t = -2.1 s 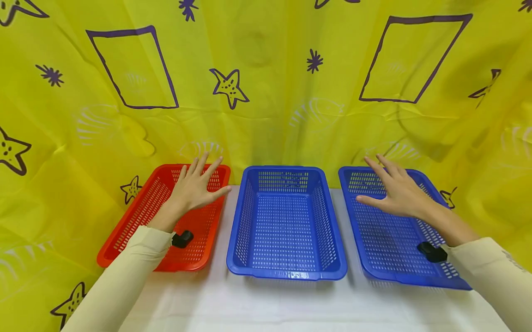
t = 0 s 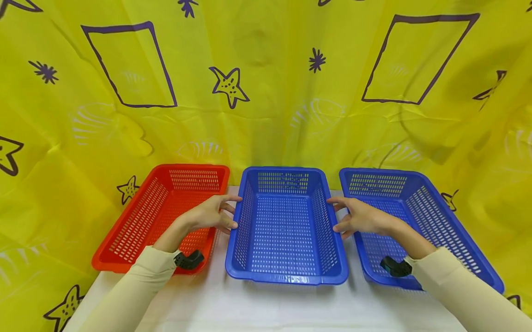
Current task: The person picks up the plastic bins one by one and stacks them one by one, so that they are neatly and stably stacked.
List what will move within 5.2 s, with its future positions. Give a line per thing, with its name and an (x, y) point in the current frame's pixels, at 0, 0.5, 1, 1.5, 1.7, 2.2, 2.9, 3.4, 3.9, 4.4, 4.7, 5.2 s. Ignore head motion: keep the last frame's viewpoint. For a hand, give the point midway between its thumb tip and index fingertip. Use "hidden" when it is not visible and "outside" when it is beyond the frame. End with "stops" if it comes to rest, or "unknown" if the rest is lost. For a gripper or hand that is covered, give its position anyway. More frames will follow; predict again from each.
blue plastic basket: (285, 226) (284, 226) (285, 226) (284, 227) (284, 227) (284, 221) (279, 206) (271, 203) (244, 200) (208, 197) (189, 195) (169, 194)
left hand: (243, 213) (243, 214) (243, 214) (243, 214) (242, 213) (238, 206) (227, 187) (217, 185) (189, 184) (153, 184) (134, 183) (116, 182)
right hand: (334, 215) (334, 216) (334, 216) (335, 216) (336, 215) (341, 206) (343, 190) (333, 187) (303, 184) (265, 180) (246, 178) (221, 178)

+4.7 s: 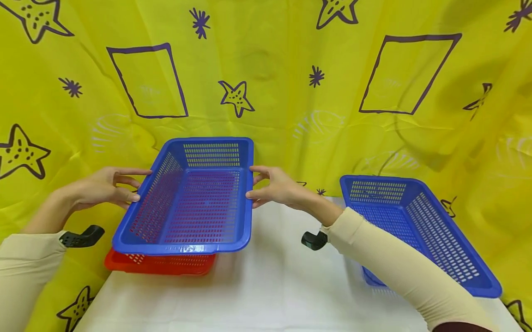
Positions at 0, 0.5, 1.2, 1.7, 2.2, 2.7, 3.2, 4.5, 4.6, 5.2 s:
blue plastic basket: (198, 198) (180, 197) (177, 201) (179, 207) (182, 211) (181, 215) (182, 218) stops
left hand: (148, 186) (131, 185) (129, 189) (135, 196) (138, 200) (140, 204) (139, 206) (138, 210) (138, 210) (139, 205)
right hand: (251, 182) (228, 183) (221, 189) (222, 196) (223, 202) (224, 206) stops

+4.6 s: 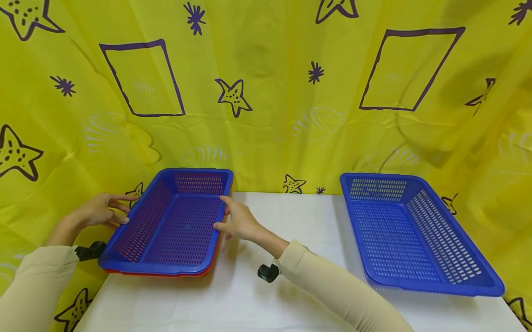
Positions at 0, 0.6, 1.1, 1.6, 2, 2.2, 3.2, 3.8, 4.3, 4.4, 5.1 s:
blue plastic basket: (180, 221) (180, 222) (180, 222) (180, 221) (180, 222) (181, 222) (182, 222) (191, 223) (203, 224) (207, 224) (233, 227)
red plastic basket: (180, 224) (180, 224) (180, 224) (180, 224) (180, 224) (181, 225) (182, 225) (191, 226) (204, 227) (207, 227) (233, 230)
left hand: (135, 211) (136, 206) (137, 206) (137, 209) (139, 209) (140, 209) (141, 212) (149, 213) (163, 213) (166, 214) (192, 215)
right hand: (220, 210) (219, 207) (218, 209) (221, 210) (221, 211) (222, 211) (223, 212) (233, 213) (246, 214) (250, 215) (279, 218)

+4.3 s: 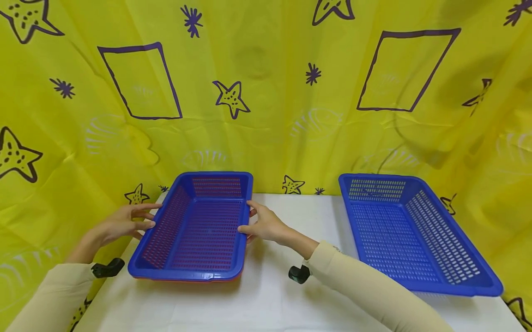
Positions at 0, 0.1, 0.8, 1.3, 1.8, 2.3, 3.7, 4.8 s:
blue plastic basket: (202, 226) (205, 226) (232, 229) (255, 230) (275, 231) (283, 231) stops
red plastic basket: (202, 229) (205, 229) (232, 231) (255, 233) (275, 234) (283, 234) stops
left hand: (161, 215) (164, 216) (191, 217) (213, 218) (233, 219) (241, 219) (240, 213) (255, 187)
right hand: (245, 216) (248, 217) (278, 219) (302, 221) (323, 222) (331, 222) (335, 215) (347, 203)

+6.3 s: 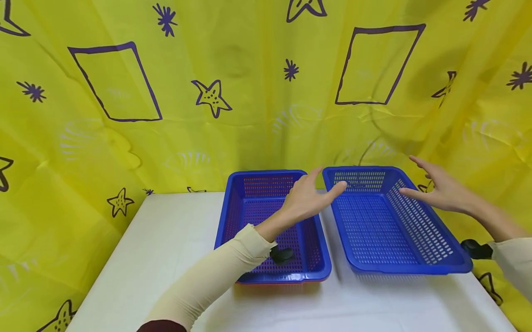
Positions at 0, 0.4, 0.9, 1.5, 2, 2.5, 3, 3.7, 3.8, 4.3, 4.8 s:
blue plastic basket: (382, 220) (382, 220) (382, 220) (382, 220) (383, 219) (383, 219) (383, 220) (386, 217) (387, 217) (394, 208) (400, 195)
left hand: (338, 174) (350, 178) (351, 183) (348, 196) (345, 208) (345, 208) (345, 209) (345, 204) (345, 203) (347, 191) (349, 176)
right hand: (410, 173) (417, 178) (420, 191) (423, 199) (422, 200) (422, 199) (422, 200) (427, 197) (430, 196) (447, 183) (459, 168)

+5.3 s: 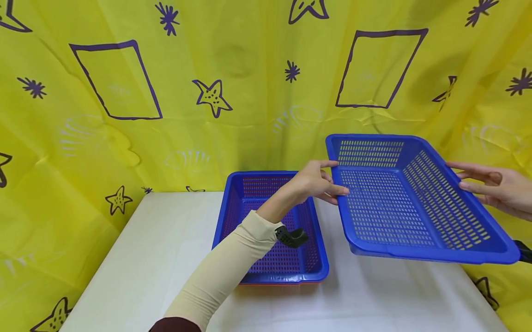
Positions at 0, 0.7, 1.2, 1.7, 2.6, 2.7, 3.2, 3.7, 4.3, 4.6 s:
blue plastic basket: (398, 199) (389, 200) (375, 200) (352, 200) (294, 200) (289, 200) (274, 203) (270, 207) (266, 215) (266, 218)
left hand: (349, 177) (338, 179) (323, 179) (299, 181) (245, 183) (240, 184) (226, 188) (224, 194) (223, 203) (223, 205)
right hand: (458, 172) (447, 174) (431, 173) (407, 174) (350, 176) (345, 176) (330, 178) (324, 183) (318, 193) (317, 196)

